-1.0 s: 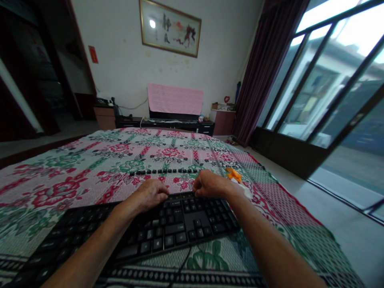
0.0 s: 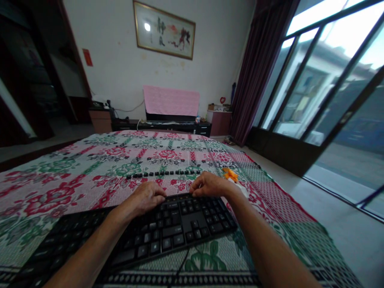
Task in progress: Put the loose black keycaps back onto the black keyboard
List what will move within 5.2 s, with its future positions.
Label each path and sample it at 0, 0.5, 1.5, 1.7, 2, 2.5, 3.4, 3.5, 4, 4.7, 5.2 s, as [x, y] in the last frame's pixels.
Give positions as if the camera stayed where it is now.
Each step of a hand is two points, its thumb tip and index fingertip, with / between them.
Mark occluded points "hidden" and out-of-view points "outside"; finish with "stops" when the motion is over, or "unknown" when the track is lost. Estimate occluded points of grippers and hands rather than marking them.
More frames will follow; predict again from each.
black keycap: hidden hidden hidden hidden hidden hidden [205, 172] [205, 172] [210, 171] [182, 182] [180, 194]
left hand: [163, 199]/[166, 202] [163, 199]/[166, 202] [162, 199]/[166, 202] [162, 199]/[165, 203] [163, 201]/[167, 203] [165, 200]/[169, 204] [159, 193]/[160, 195] stops
right hand: [198, 195]/[193, 197] [197, 193]/[195, 195] [196, 194]/[196, 197] [196, 194]/[197, 196] [197, 196]/[197, 197] [199, 198]/[193, 194] [191, 195]/[187, 195] [192, 195]/[187, 196] [211, 171]/[207, 168] [187, 183]/[183, 183] [186, 195]/[183, 196]

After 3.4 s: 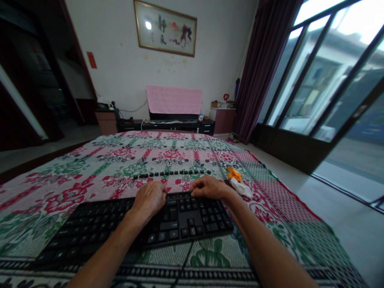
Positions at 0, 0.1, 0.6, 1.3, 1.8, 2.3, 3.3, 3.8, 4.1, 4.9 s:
black keycap: [209, 172] [209, 172] [213, 171] [186, 183] [185, 194] [185, 195] [185, 195] [184, 194] [184, 195] [190, 191]
left hand: [164, 193]/[165, 195] [164, 193]/[165, 194] [165, 194]/[167, 195] [165, 194]/[167, 195] [164, 193]/[166, 194] [165, 194]/[167, 195] [164, 194]/[168, 195] [164, 194]/[167, 196] [165, 195]/[168, 196] [173, 193]/[176, 191]
right hand: [195, 195]/[191, 195] [196, 195]/[191, 196] [214, 171]/[210, 167] [191, 183]/[187, 183] [190, 195]/[188, 195] [189, 196]/[187, 193] [189, 196]/[186, 194] [189, 195]/[187, 194] [189, 197]/[186, 196] [192, 188]/[190, 191]

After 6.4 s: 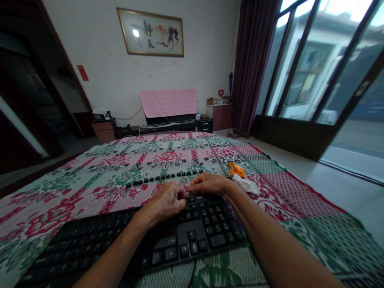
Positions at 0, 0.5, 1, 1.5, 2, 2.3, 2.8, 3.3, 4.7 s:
right hand: [191, 191]/[189, 194] [191, 191]/[190, 194] [191, 191]/[190, 194] [191, 191]/[189, 194] [191, 192]/[190, 194] [191, 193]/[188, 194] [191, 192]/[189, 194] [191, 192]/[189, 195] [190, 201]/[190, 201]

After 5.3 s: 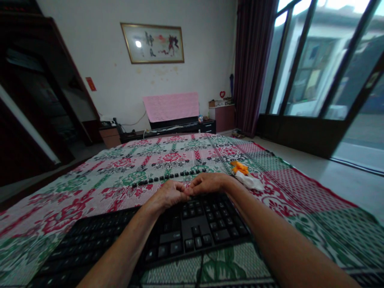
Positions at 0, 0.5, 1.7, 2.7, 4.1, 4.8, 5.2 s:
black keyboard: [145, 238] [145, 238] [145, 238] [145, 238] [141, 243] [135, 252] [127, 246]
black keycap: hidden [194, 197] [195, 195] [192, 189] [197, 192] [197, 205] [192, 193]
left hand: [189, 200]/[190, 198] [189, 200]/[189, 200] [192, 194]/[193, 196] [190, 187]/[192, 188] [177, 204]/[182, 209] [179, 208]/[175, 216] [175, 198]/[167, 204]
right hand: [192, 196]/[192, 198] [203, 200]/[197, 198] [202, 199]/[200, 197] [197, 188]/[196, 192] [202, 191]/[202, 196] [204, 206]/[202, 207] [197, 193]/[196, 195]

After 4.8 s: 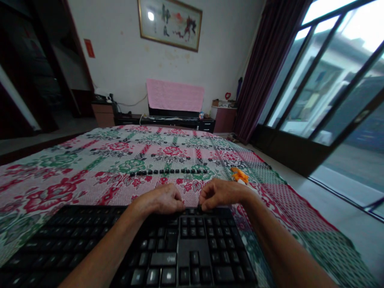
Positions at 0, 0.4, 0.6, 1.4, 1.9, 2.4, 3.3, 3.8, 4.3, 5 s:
black keyboard: [132, 246] [123, 241] [119, 243] [126, 246] stops
black keycap: [200, 207] [197, 194] [195, 192] [195, 193] [194, 193] [194, 193] [193, 193] [196, 192] hidden hidden
black keycap: [205, 171] [205, 171] [205, 171] [205, 171] [205, 171] [205, 171] [205, 171] [205, 171] [205, 171] [184, 195]
left hand: [181, 207]/[177, 215] [179, 197]/[171, 202] [179, 194]/[171, 201] [180, 194]/[175, 202] [180, 193]/[176, 201] [180, 195]/[175, 202] [180, 195]/[174, 202] [182, 195]/[176, 203] [181, 194]/[178, 203] [169, 201]/[172, 204]
right hand: [208, 210]/[204, 209] [202, 196]/[200, 197] [202, 193]/[199, 193] [200, 194]/[200, 195] [200, 194]/[198, 194] [199, 194]/[196, 193] [200, 192]/[201, 197] [204, 188]/[202, 191] [208, 173]/[203, 167] [191, 196]/[185, 195]

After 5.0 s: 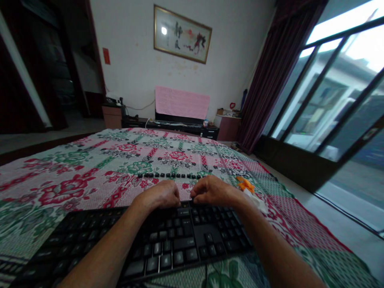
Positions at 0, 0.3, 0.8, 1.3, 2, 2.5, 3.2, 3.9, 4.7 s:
left hand: [177, 204]/[179, 208] [177, 205]/[179, 207] [193, 203]/[185, 208] [194, 200]/[183, 208] [194, 200]/[185, 207] [187, 203]/[185, 207] [186, 202]/[184, 206] [192, 203]/[187, 206] [191, 202]/[191, 206]
right hand: [198, 201]/[193, 200] [198, 204]/[194, 205] [198, 205]/[193, 204] [197, 203]/[195, 203] [199, 202]/[197, 205] [200, 203]/[198, 205] [197, 202]/[195, 202] [197, 204]/[194, 203] [207, 178]/[202, 174]

